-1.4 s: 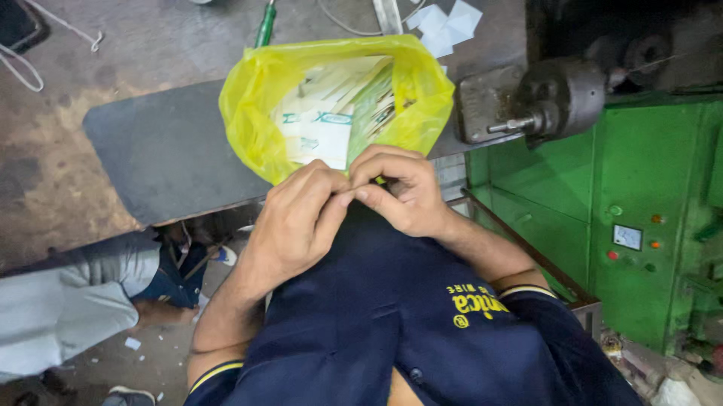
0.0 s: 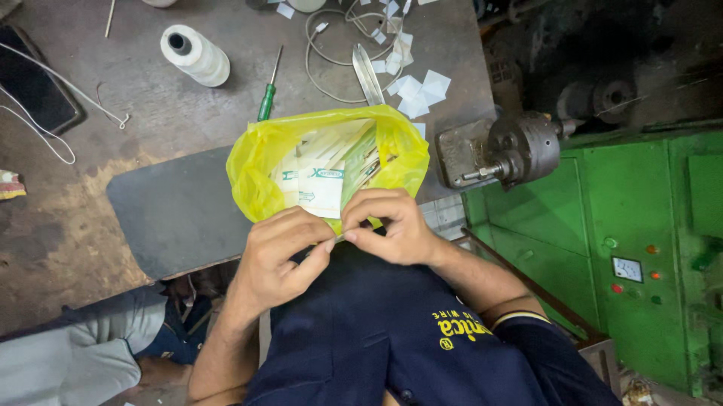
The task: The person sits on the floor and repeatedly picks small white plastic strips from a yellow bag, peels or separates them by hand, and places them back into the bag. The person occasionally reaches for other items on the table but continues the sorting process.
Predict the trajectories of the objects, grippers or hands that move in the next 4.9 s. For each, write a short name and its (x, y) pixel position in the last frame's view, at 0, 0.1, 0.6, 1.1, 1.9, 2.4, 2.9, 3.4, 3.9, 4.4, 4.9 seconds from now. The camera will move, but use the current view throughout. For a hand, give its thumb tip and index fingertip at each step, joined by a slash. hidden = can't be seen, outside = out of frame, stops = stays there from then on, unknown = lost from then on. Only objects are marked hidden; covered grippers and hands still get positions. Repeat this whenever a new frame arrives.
yellow plastic bag: (328, 167) (328, 167) (328, 167) (328, 167) (328, 167) (328, 167) (328, 167) (335, 166) (336, 167) (299, 171) (298, 168)
small white plastic strip: (339, 237) (337, 234) (337, 230) (338, 227) (324, 225) (314, 224) (320, 202) hidden hidden hidden hidden
bunch of white sheets with green print: (320, 171) (320, 171) (320, 171) (320, 171) (320, 171) (320, 171) (320, 171) (313, 188) (315, 191) (299, 188) (297, 177)
left hand: (330, 243)/(329, 235) (328, 240)/(325, 232) (328, 234)/(325, 226) (289, 229)/(283, 219) (344, 227)/(336, 224) (303, 249)/(292, 247) (268, 200)/(228, 177) (237, 194)/(233, 174) (252, 195)/(259, 186) (227, 238)/(202, 181) (237, 264)/(208, 188)
right hand: (350, 233)/(350, 229) (346, 230)/(348, 225) (345, 224)/(347, 220) (360, 208)/(362, 207) (355, 218)/(356, 213) (358, 227)/(356, 197) (346, 188)/(341, 182) (313, 172)/(301, 144) (322, 206)/(299, 159) (324, 169)/(298, 153) (324, 165)/(302, 155)

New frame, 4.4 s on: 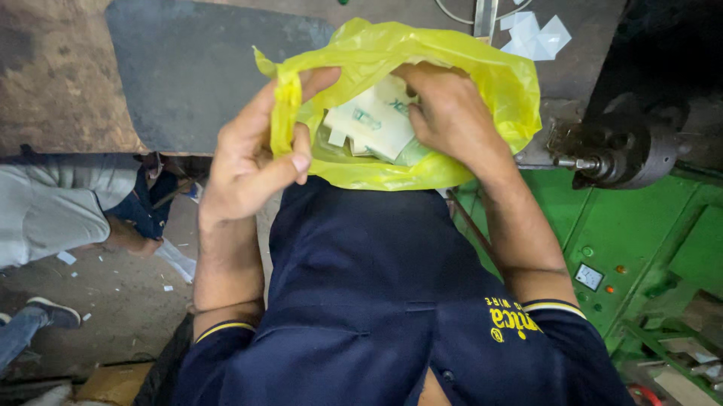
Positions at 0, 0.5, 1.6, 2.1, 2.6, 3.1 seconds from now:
bunch of white sheets with green print: (375, 117) (382, 105) (371, 96) (391, 98) (416, 88) (432, 79)
left hand: (299, 161)/(295, 74) (307, 201)/(305, 89) (305, 212)/(280, 87) (310, 212)/(286, 87) (311, 221)/(295, 98) (318, 229)/(306, 110)
right hand: (416, 107)/(397, 74) (424, 104)/(406, 81) (407, 94)/(405, 70) (417, 77)/(425, 60) (446, 70)/(462, 58) (380, 139)/(376, 120)

